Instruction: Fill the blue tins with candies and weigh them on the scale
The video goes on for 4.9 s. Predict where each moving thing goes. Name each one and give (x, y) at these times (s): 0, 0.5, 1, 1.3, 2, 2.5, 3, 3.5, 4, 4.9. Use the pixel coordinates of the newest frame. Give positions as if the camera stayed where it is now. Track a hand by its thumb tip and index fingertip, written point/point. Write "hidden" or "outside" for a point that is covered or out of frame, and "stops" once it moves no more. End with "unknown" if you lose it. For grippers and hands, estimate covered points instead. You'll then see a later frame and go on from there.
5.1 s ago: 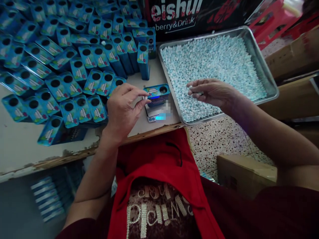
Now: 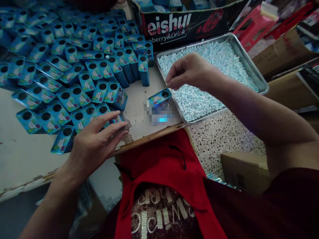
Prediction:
blue candy tin: (160, 101) (160, 101) (160, 101) (160, 101) (160, 101) (160, 101) (160, 101) (160, 101) (160, 101) (140, 88)
left hand: (123, 129)/(125, 124) (120, 134)/(123, 130) (117, 135)/(119, 131) (125, 134)/(127, 130) (133, 129)/(137, 125) (140, 122)/(144, 118) (134, 123)/(137, 119) (136, 120)/(141, 113) (152, 109)/(150, 90) (140, 94)/(139, 81)
right hand: (161, 89)/(164, 85) (175, 88)/(180, 82) (164, 92)/(166, 89) (162, 97)/(161, 93) (188, 98)/(186, 97) (184, 93)/(185, 90) (165, 96)/(159, 94) (168, 90)/(164, 86) (174, 87)/(176, 84) (176, 89)/(175, 83)

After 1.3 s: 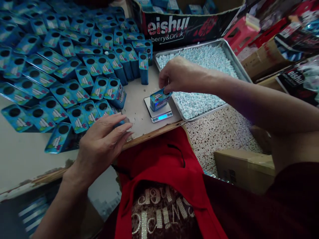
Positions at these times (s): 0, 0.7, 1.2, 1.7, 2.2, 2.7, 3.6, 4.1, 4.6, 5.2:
blue candy tin: (160, 99) (160, 99) (160, 99) (160, 99) (160, 99) (160, 99) (145, 84) outside outside outside
left hand: (127, 130)/(130, 126) (135, 126)/(139, 122) (142, 119)/(146, 114) (136, 120)/(139, 116) (139, 117)/(143, 110) (153, 106)/(152, 87) (143, 90)/(142, 78) outside outside (18, 127)/(6, 116)
right hand: (164, 95)/(163, 91) (186, 97)/(184, 96) (184, 91)/(185, 89) (167, 94)/(161, 91) (170, 88)/(165, 84) (174, 86)/(177, 82) (175, 87)/(174, 82) unknown

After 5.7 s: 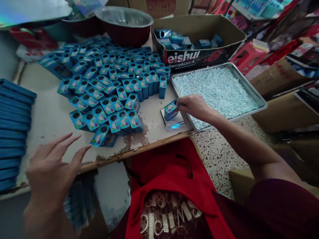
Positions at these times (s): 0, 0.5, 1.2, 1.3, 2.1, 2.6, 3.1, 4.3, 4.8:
blue candy tin: (171, 110) (177, 110) (177, 110) (177, 110) (193, 95) (198, 96) (198, 94) (195, 97) (187, 100)
handful of pale blue candies: hidden hidden hidden (203, 100) (216, 78) (216, 82) (220, 80) hidden hidden
left hand: (88, 147)/(78, 128) (109, 145)/(107, 124) (162, 126)/(161, 114) (165, 122)/(160, 107) (191, 102)/(191, 92) (197, 101)/(197, 93) (199, 99)/(198, 92) (195, 102)/(195, 94) (187, 104)/(183, 94)
right hand: (176, 108)/(175, 107) (186, 104)/(180, 95) (193, 104)/(197, 102) (194, 105)/(197, 102) (207, 72)/(209, 74) (240, 54)/(219, 78) (246, 60)/(221, 78) (228, 59)/(213, 78) (217, 77)/(219, 80)

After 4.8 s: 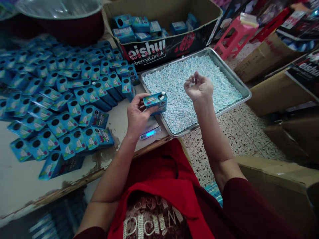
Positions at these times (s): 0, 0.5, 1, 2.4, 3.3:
blue candy tin: (156, 103) (140, 119) stops
handful of pale blue candies: (193, 82) (181, 100) (164, 106) hidden hidden
left hand: (158, 108)/(151, 97) (143, 123)/(134, 114) (129, 136)/(121, 127) (139, 130)/(130, 120) (144, 124)/(131, 111)
right hand: (190, 69)/(194, 72) (176, 97)/(175, 92) (156, 104)/(156, 100) (146, 111)/(146, 109) (144, 116)/(143, 115)

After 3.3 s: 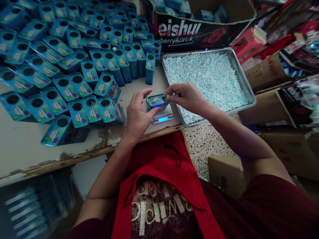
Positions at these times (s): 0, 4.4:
left hand: (161, 108)/(152, 91) (107, 121)/(113, 110)
right hand: (166, 100)/(164, 98) (192, 91)/(191, 86)

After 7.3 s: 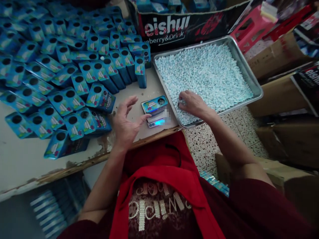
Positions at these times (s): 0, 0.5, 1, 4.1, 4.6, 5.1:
blue candy tin: (141, 70) (141, 70) (141, 70) (141, 70) (141, 70) (170, 93)
handful of pale blue candies: hidden hidden hidden hidden (195, 84) (197, 75)
left hand: (150, 113)/(135, 98) (129, 123)/(124, 118) (144, 117)/(135, 110) unknown
right hand: (181, 104)/(178, 100) (184, 95)/(190, 93) (164, 97)/(168, 92) (184, 95)/(185, 87) (190, 70)/(190, 80) (224, 28)/(197, 62)

